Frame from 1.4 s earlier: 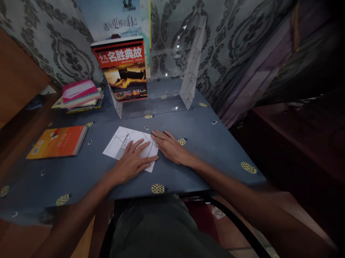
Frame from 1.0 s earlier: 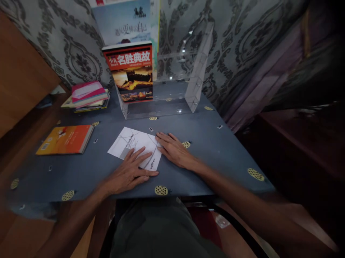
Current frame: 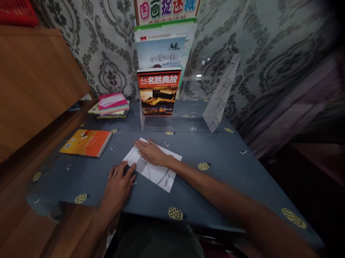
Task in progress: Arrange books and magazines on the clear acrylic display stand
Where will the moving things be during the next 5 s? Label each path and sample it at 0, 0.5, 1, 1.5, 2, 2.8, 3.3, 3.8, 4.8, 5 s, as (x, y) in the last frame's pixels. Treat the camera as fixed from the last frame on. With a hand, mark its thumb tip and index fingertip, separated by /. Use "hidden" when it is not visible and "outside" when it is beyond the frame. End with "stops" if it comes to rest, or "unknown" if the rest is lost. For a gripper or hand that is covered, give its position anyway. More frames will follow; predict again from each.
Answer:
white booklet with line pattern: (152, 165) (152, 165) (153, 166) (153, 164) (150, 161) (153, 142) (169, 94) (164, 97) (158, 109) (158, 108)
left hand: (132, 175)/(134, 165) (136, 166)/(135, 160) (127, 157)/(126, 156) (131, 148)/(126, 151) (137, 151)/(138, 149) (138, 137)/(139, 135) (147, 97)/(149, 97) (147, 101)/(148, 102) (143, 109)/(141, 109) (143, 109)/(141, 109)
right hand: (138, 152)/(133, 145) (145, 147)/(141, 140) (147, 147)/(143, 141) (149, 143)/(148, 136) (159, 147)/(158, 147) (166, 139)/(158, 141) (183, 105)/(174, 105) (177, 103)/(171, 106) (173, 112)/(173, 110) (172, 114)/(171, 114)

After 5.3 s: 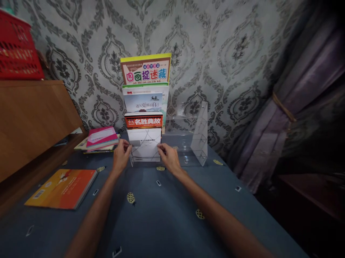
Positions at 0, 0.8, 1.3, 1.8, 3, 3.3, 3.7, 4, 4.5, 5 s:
orange illustrated storybook: (63, 188) (63, 188) (63, 188) (63, 188) (63, 188) (65, 188) (71, 190) (101, 200) (137, 213) (136, 213)
left hand: (131, 146)/(128, 146) (131, 146)/(127, 147) (133, 145)/(128, 145) (133, 145)/(128, 145) (96, 160)/(94, 156) (66, 171)/(55, 175) (73, 175)/(65, 176) (100, 185)/(90, 182) (119, 199)/(116, 196) (117, 198)/(119, 185)
right hand: (158, 149)/(156, 148) (157, 150)/(154, 148) (157, 149)/(153, 148) (154, 151)/(152, 154) (141, 175)/(139, 177) (141, 175)/(139, 177) (141, 175)/(139, 177) (139, 176)/(137, 177) (130, 198)/(127, 191) (137, 203)/(138, 184)

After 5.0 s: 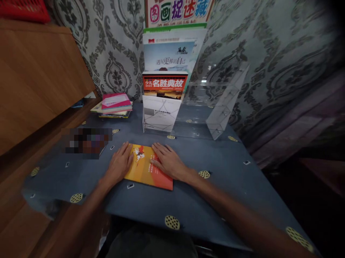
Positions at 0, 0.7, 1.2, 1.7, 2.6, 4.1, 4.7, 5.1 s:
left hand: (131, 154)/(133, 145) (135, 176)/(134, 159) (150, 189)/(153, 166) (145, 174)/(151, 166) unknown
right hand: (149, 160)/(150, 146) (158, 166)/(159, 149) (158, 166)/(159, 149) (166, 157)/(158, 153) (166, 152)/(160, 152) (158, 144)/(151, 140) stops

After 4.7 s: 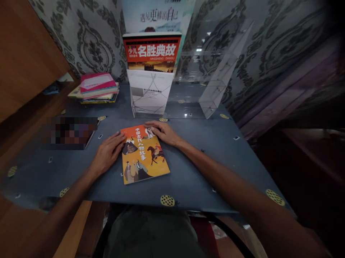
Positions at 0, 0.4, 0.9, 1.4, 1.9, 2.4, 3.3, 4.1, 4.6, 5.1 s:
orange illustrated storybook: (143, 153) (143, 153) (143, 153) (143, 153) (143, 153) (142, 152) (139, 154) (142, 153) (142, 152) (142, 141)
left hand: (123, 145)/(128, 138) (126, 156)/(132, 150) (144, 134)/(151, 130) (150, 148)/(162, 146) (155, 173)/(173, 172) (157, 181)/(174, 176) (125, 143)/(125, 134) (130, 138)/(129, 133) (127, 132)/(133, 132) unknown
right hand: (150, 128)/(144, 124) (150, 125)/(144, 123) (154, 121)/(144, 120) (155, 120)/(145, 122) (154, 120)/(145, 123) (146, 134)/(141, 127) (148, 167)/(144, 150) (148, 171)/(144, 150) (152, 157)/(158, 132) (158, 133)/(158, 120)

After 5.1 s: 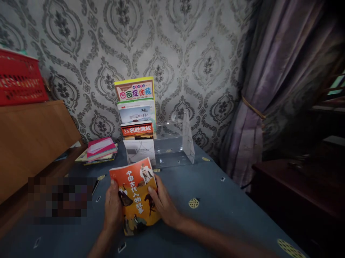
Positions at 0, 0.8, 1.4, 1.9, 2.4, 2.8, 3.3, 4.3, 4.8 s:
orange illustrated storybook: (136, 196) (133, 191) (131, 170) (131, 173) (131, 169) (137, 150) (140, 145) (142, 150) (141, 153)
right hand: (149, 186)/(148, 174) (152, 190)/(154, 190) (144, 172)/(148, 172) (145, 176)/(145, 174) (145, 174)/(144, 169) (152, 154)/(151, 150) (154, 148)/(153, 146) (153, 152)/(155, 153) (152, 154)/(154, 154)

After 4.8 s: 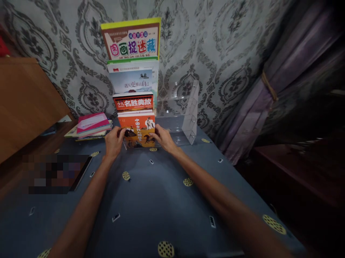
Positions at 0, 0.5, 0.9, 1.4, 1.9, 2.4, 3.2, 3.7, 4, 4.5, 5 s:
black book: (60, 173) (60, 173) (60, 173) (60, 173) (60, 173) (60, 173) (60, 173) (59, 175) (59, 177) (74, 183) (119, 200)
left hand: (125, 129)/(123, 134) (125, 128)/(122, 127) (123, 128)/(124, 130) (122, 127)/(122, 132) (122, 127)/(123, 131) (123, 128)/(123, 132) (110, 129)/(114, 130) (84, 160)/(71, 159) (82, 163)/(74, 161) (98, 173)/(91, 165) (141, 201)/(139, 176)
right hand: (150, 133)/(152, 133) (151, 132)/(153, 130) (151, 132)/(151, 133) (151, 133)/(152, 134) (151, 133)/(152, 134) (150, 132)/(152, 135) (159, 123)/(160, 133) (134, 148)/(141, 157) (126, 167)/(133, 172) (124, 168)/(129, 174) (123, 171)/(120, 168)

